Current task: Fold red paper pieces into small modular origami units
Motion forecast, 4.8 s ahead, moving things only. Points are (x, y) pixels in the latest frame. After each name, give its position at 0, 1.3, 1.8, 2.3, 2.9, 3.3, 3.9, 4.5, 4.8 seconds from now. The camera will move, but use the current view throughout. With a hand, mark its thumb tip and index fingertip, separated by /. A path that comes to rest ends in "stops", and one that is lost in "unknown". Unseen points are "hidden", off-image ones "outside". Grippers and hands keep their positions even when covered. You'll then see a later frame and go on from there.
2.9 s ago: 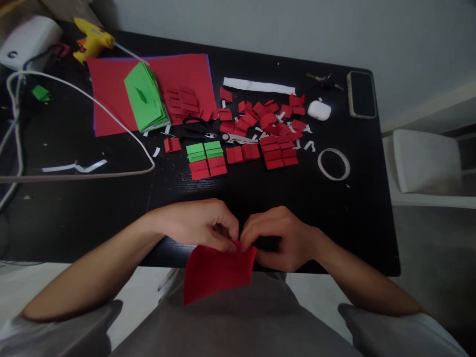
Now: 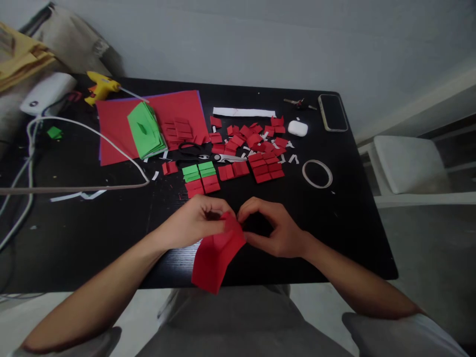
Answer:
large creased red paper piece: (217, 252) (222, 239) (226, 232) (231, 263) (240, 284) stops
left hand: (235, 228)/(235, 229) (236, 213)/(239, 208) (235, 210)/(227, 211) (241, 242)/(238, 242) (232, 255)/(235, 259) (228, 258)/(233, 262) (224, 255)/(233, 263) (232, 261)/(234, 264) (232, 260)/(234, 265)
right hand: (241, 237)/(240, 223) (245, 223)/(244, 207) (245, 220)/(245, 205) (245, 227)/(242, 242) (240, 260)/(242, 251) (244, 260)/(245, 261) stops

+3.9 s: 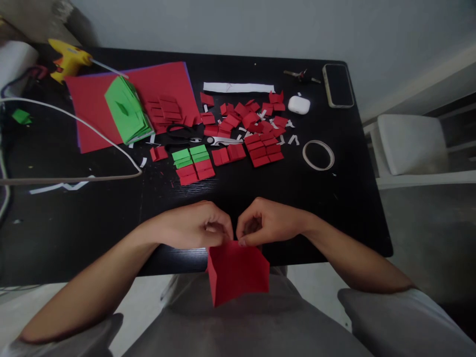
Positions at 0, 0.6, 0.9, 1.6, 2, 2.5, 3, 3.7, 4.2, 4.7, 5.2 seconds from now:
large creased red paper piece: (237, 270) (236, 269) (237, 271) (235, 271) (233, 272) (227, 270) (232, 270) (234, 268) (232, 254) (228, 236) (228, 236)
left hand: (221, 241)/(230, 249) (229, 247)/(231, 250) (229, 246)/(232, 251) (226, 243)/(230, 248) (231, 247)/(231, 252) (236, 249)/(233, 253) (225, 242)/(220, 251) (225, 239)/(229, 243) (224, 230)/(226, 233) (221, 209)/(222, 211) (221, 210)/(221, 212)
right hand: (242, 247)/(240, 247) (241, 247)/(240, 248) (241, 246)/(239, 247) (241, 244)/(241, 244) (239, 244)/(239, 244) (238, 242)/(239, 241) (241, 244)/(239, 243) (243, 241)/(241, 242) (235, 229)/(235, 229) (234, 214)/(227, 203) (251, 231)/(236, 212)

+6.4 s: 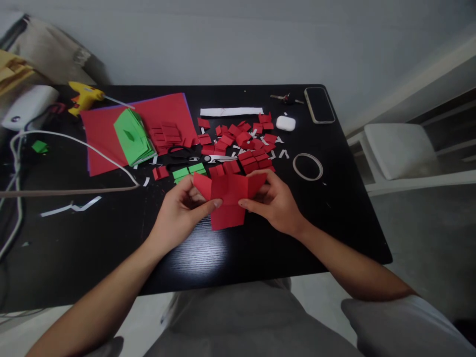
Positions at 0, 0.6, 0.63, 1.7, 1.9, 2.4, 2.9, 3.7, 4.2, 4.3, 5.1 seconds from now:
large creased red paper piece: (228, 198) (230, 196) (230, 196) (230, 199) (232, 206) (229, 197) (228, 197) (229, 201) (226, 204) (226, 208) (219, 233)
left hand: (222, 202)/(211, 190) (228, 206)/(214, 186) (229, 206)/(215, 186) (227, 198)/(219, 189) (225, 204)/(221, 198) (215, 204)/(223, 204) (229, 204)/(223, 204) (222, 201)/(211, 211) (230, 212)/(229, 204) (229, 212)/(229, 203) (219, 217)/(229, 215)
right hand: (239, 205)/(249, 180) (238, 201)/(246, 186) (237, 202)/(245, 186) (239, 204)/(242, 192) (242, 203)/(245, 198) (244, 200)/(240, 195) (236, 205)/(238, 203) (236, 200)/(242, 204) (231, 205)/(238, 211) (231, 205)/(237, 212) (243, 218)/(233, 217)

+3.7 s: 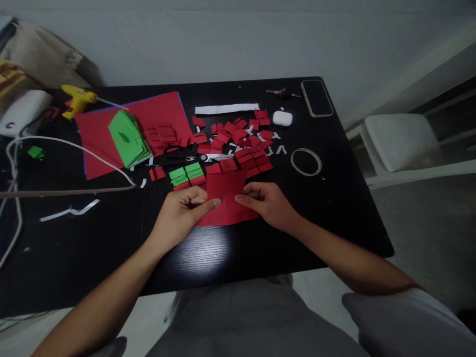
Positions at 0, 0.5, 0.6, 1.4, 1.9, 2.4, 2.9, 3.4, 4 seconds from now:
large creased red paper piece: (226, 199) (223, 203) (223, 207) (215, 232) (221, 214) (218, 211) (218, 207) (220, 196) (221, 195)
left hand: (219, 200)/(208, 210) (227, 211)/(226, 202) (226, 210)/(226, 202) (215, 217)/(225, 214) (224, 213)/(222, 210) (225, 212)/(225, 210) (228, 208)/(226, 207) (226, 214)/(202, 162) (227, 216)/(225, 200)
right hand: (232, 198)/(239, 202) (228, 203)/(236, 210) (227, 204)/(235, 211) (239, 216)/(229, 216) (231, 210)/(232, 209) (226, 213)/(230, 214) (230, 208)/(230, 209) (234, 206)/(235, 199) (235, 204)/(237, 198)

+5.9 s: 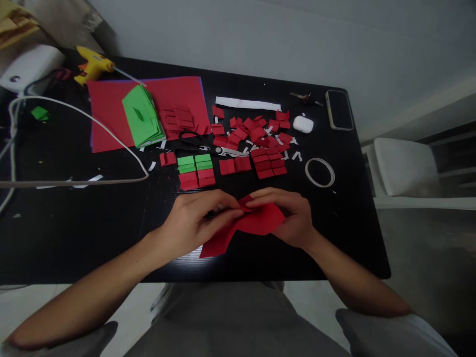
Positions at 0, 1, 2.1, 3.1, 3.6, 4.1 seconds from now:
large creased red paper piece: (242, 220) (235, 214) (232, 270) (229, 269) stops
left hand: (239, 213)/(240, 211) (238, 206)/(235, 211) (237, 254)/(237, 263) (229, 258)/(232, 261) (234, 256)/(232, 265) (231, 254)/(234, 265)
right hand: (251, 217)/(247, 208) (247, 216)/(253, 197) (249, 269)/(248, 256) (246, 257)/(249, 262) (245, 258)/(247, 264) (244, 259)/(245, 265)

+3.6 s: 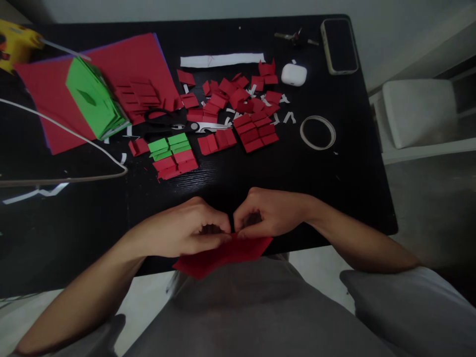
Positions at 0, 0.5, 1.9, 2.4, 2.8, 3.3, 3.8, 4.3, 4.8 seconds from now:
left hand: (227, 240)/(227, 248) (224, 237)/(229, 248) (228, 243)/(231, 247) (218, 240)/(222, 250) (221, 245)/(225, 252) (222, 241)/(219, 251) (214, 240)/(211, 256) (213, 241)/(222, 246) (205, 233)/(217, 239)

